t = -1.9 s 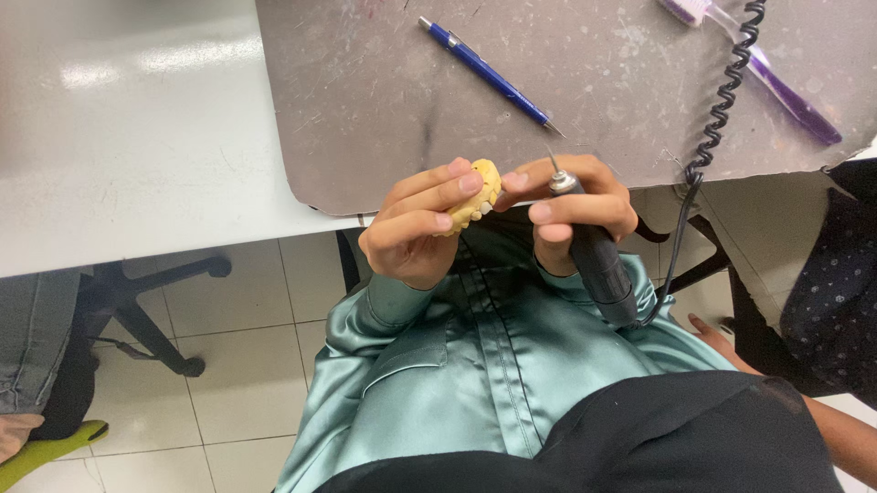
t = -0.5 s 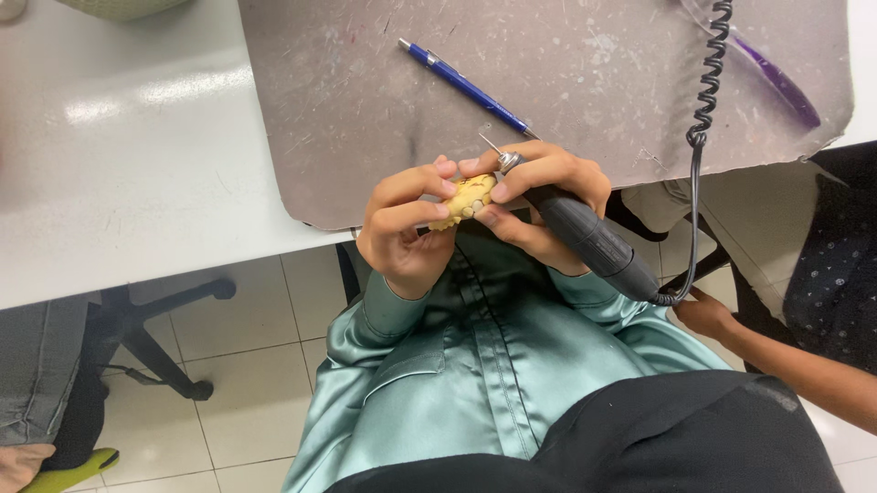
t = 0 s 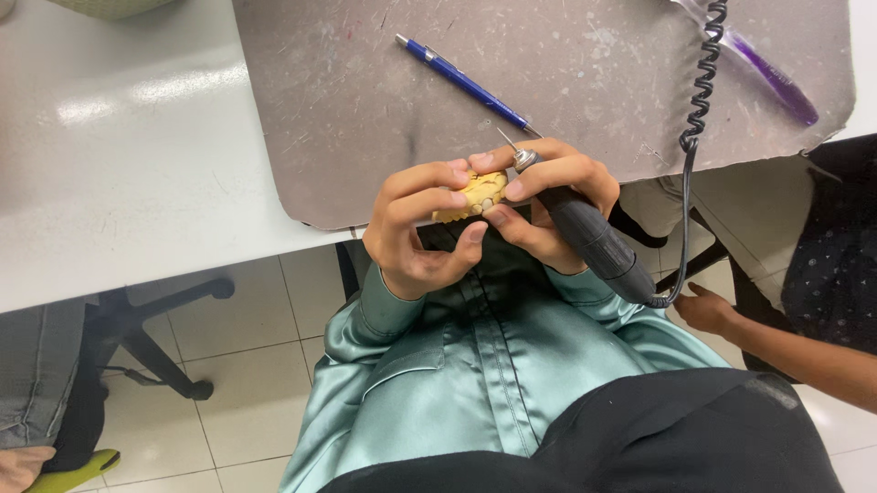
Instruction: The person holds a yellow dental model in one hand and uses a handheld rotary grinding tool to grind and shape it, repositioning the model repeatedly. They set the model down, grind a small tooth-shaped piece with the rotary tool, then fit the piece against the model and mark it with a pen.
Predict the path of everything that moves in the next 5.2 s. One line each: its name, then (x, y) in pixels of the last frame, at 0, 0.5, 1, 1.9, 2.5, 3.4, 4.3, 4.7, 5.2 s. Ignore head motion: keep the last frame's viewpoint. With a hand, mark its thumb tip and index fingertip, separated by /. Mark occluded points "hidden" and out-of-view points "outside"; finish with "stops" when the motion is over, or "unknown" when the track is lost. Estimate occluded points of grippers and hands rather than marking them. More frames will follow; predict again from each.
yellow dental model: (478, 194) (476, 186) (488, 166) (466, 185) (466, 193) (467, 178) (460, 174) (461, 173) (474, 179)
black rotary grinding tool: (592, 237) (592, 237) (607, 217) (605, 220) (587, 247) (753, 87) (631, 36) stops
purple toothbrush: (744, 49) (744, 49) (744, 49) (744, 49) (744, 49) (744, 49) (744, 49) (794, 8) (616, 149)
small white tooth piece: (486, 204) (489, 199) (491, 194) (479, 199) (473, 194) (467, 171) (461, 169) (464, 169) (476, 177)
left hand: (482, 215)/(451, 192) (475, 196)/(456, 166) (483, 205)/(458, 181) (501, 212)/(458, 142) (497, 203)/(438, 159) (482, 190)/(460, 155) (471, 186)/(455, 155) (474, 182)/(463, 154) (492, 191)/(474, 161)
right hand: (490, 209)/(515, 182) (496, 206)/(522, 179) (503, 192)/(541, 143) (504, 194)/(531, 152) (481, 235)/(510, 196) (662, 82)/(633, 91) (732, 54)/(771, 16) (792, 42)/(809, 33) (633, 149)/(633, 124)

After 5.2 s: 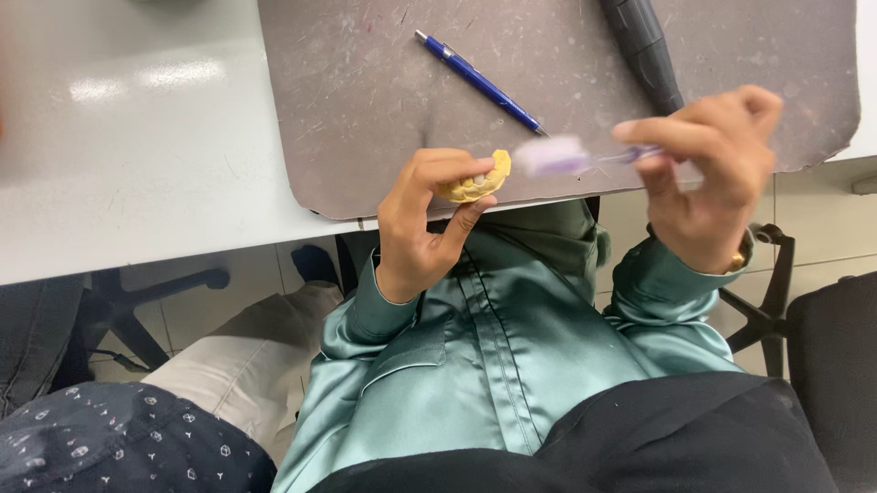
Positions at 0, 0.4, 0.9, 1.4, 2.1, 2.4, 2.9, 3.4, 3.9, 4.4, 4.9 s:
yellow dental model: (478, 182) (470, 187) (468, 187) (482, 188) (489, 176) (486, 182) (485, 182) (490, 190) (495, 202) (494, 207) (494, 211)
purple toothbrush: (623, 156) (577, 160) (561, 173) (554, 173) (536, 192) (779, 41) (723, 54) stops
small white tooth piece: (480, 179) hidden hidden hidden hidden (478, 185) (482, 179) (491, 188) (499, 197) (499, 202) (496, 207)
left hand: (494, 195)/(479, 163) (490, 192)/(477, 161) (492, 194)/(481, 162) (493, 195)/(485, 170) (487, 197)/(480, 165) (488, 192)/(474, 167) (490, 194)/(469, 170) (506, 196)/(486, 170) (506, 212)/(486, 183) (511, 224)/(484, 187) (512, 231)/(490, 192)
right hand: (636, 161)/(637, 137) (568, 172)/(568, 125) (572, 181)/(563, 141) (561, 180)/(550, 141) (552, 201)/(539, 158) (768, 67)/(782, 16) (530, 202)/(534, 134) (498, 204)/(490, 167) (503, 197)/(510, 166) (505, 210)/(510, 178) (505, 211)/(509, 183)

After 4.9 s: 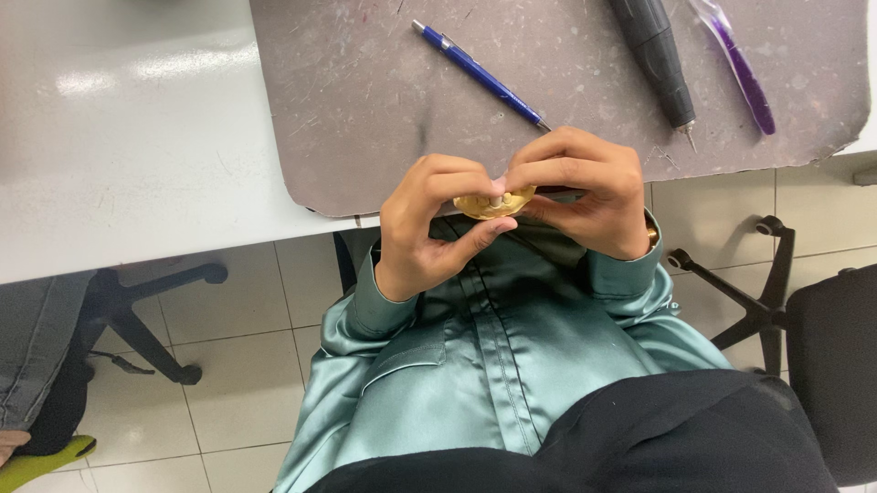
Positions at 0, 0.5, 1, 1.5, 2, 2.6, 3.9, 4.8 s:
yellow dental model: (493, 204) (500, 204) (498, 210) (509, 204) (510, 180) (494, 173) (518, 187) (513, 187)
small white tooth piece: (496, 200) (498, 203) (499, 205) (516, 197) (504, 200) (497, 194) (508, 197) (504, 194)
left hand: (512, 224)/(489, 185) (516, 210)/(505, 204) (513, 251)/(474, 228) (514, 238)/(490, 196) (530, 223)/(484, 211) (518, 208)/(482, 201) (507, 208)/(493, 186) (500, 205)/(490, 186)
right hand: (505, 204)/(509, 176) (512, 206)/(513, 184) (515, 214)/(514, 190) (523, 204)/(512, 170) (526, 187)/(527, 132) (503, 209)/(495, 147) (523, 205)/(490, 169) (521, 198)/(499, 163)

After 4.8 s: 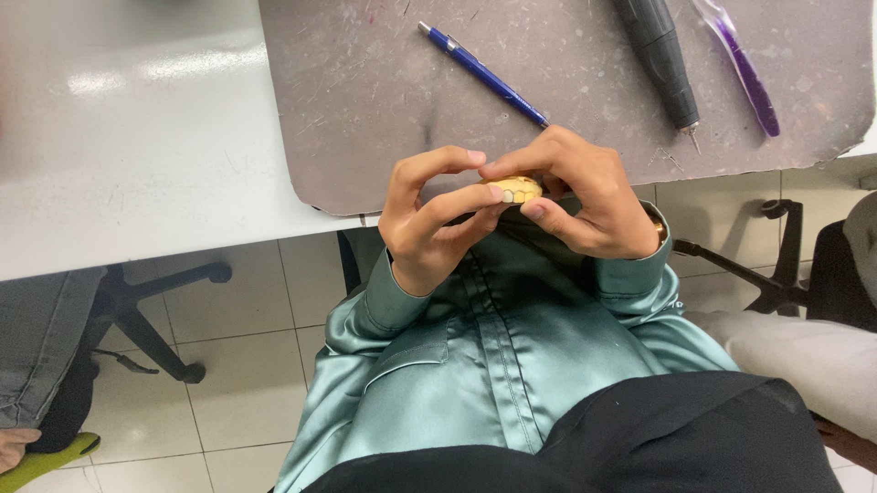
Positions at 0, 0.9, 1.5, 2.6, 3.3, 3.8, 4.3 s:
yellow dental model: (517, 189) (510, 200) (503, 201) (498, 200) (487, 188) (484, 179) (486, 178)
blue mechanical pen: (488, 77) (488, 77) (488, 77) (488, 77) (549, 49) (656, 70) (626, 211)
small white tooth piece: (507, 196) (502, 208) (499, 211) (503, 211) (491, 201) (481, 197) (493, 188)
left hand: (503, 207)/(494, 187) (503, 210)/(490, 205) (504, 222)/(493, 219) (510, 213)/(488, 178) (498, 202)/(476, 168) (485, 198)/(463, 166) (496, 189)/(472, 159)
right hand: (524, 199)/(503, 165) (514, 218)/(504, 178) (510, 223)/(505, 180) (527, 182)/(539, 155) (586, 102)/(593, 46) (622, 124)/(607, 115) (544, 197)/(565, 185)

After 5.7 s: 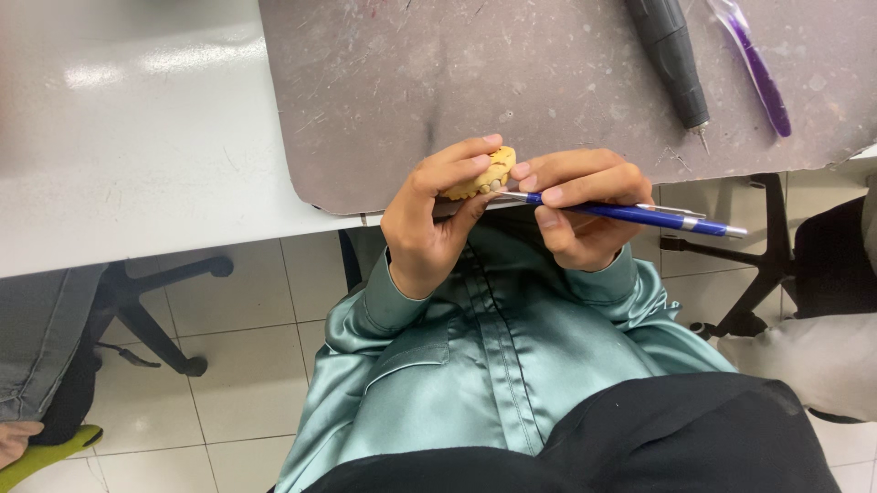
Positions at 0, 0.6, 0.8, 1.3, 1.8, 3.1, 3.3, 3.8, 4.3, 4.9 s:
yellow dental model: (489, 173) (488, 173) (488, 173) (490, 173) (489, 174) (490, 174) (491, 173) (487, 169) (481, 163) (490, 153)
blue mechanical pen: (628, 214) (622, 217) (619, 216) (625, 215) (623, 217) (620, 218) (621, 218) (654, 201) (592, 54) (486, 82)
small white tooth piece: (495, 185) (489, 187) (489, 186) (490, 186) (491, 188) (496, 186) (496, 187) (492, 185) (487, 169) (493, 161)
left hand: (497, 184)/(476, 155) (492, 191)/(469, 156) (491, 188)/(469, 156) (494, 189)/(470, 156) (495, 192)/(471, 158) (498, 188)/(477, 157) (497, 187)/(476, 155) (500, 188)/(467, 162) (488, 172)/(470, 143) (489, 162)/(476, 147)
right hand: (544, 197)/(567, 185) (538, 199)/(562, 185) (537, 201)/(560, 187) (542, 199)/(568, 187) (542, 201)/(563, 188) (540, 201)/(560, 189) (541, 202)/(561, 190) (585, 180)/(606, 155) (573, 93)/(597, 18) (660, 85)/(692, 40)

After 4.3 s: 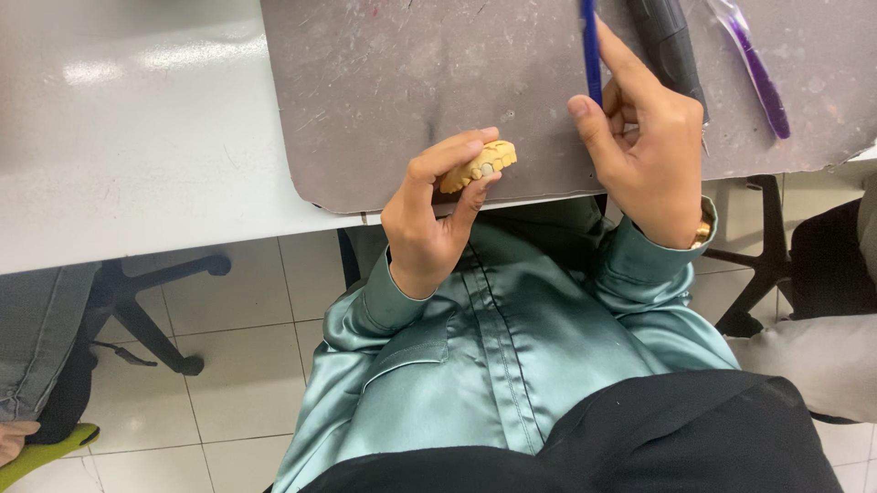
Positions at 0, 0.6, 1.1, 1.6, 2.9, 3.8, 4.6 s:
yellow dental model: (481, 163) (490, 153) (475, 162) (477, 168) (488, 129) stops
black rotary grinding tool: (669, 48) (672, 45) (714, 83) (607, 169) (630, 191) (618, 243) (600, 249)
blue mechanical pen: (592, 55) (487, 82) stops
small white tooth piece: (486, 168) (492, 161) (485, 158) hidden (532, 176) (497, 208) (495, 203)
left hand: (488, 172)/(470, 143) (489, 162)/(476, 146) (481, 163)/(467, 145) (486, 166)/(461, 146) (528, 195)/(510, 175) (498, 214)/(477, 204) (505, 204)/(480, 190)
right hand: (573, 93)/(597, 19) (659, 86)/(691, 41) (702, 135)/(637, 140) (502, 156)/(538, 132) (548, 182)/(594, 159) (543, 250)/(562, 203) (522, 241)/(544, 205)

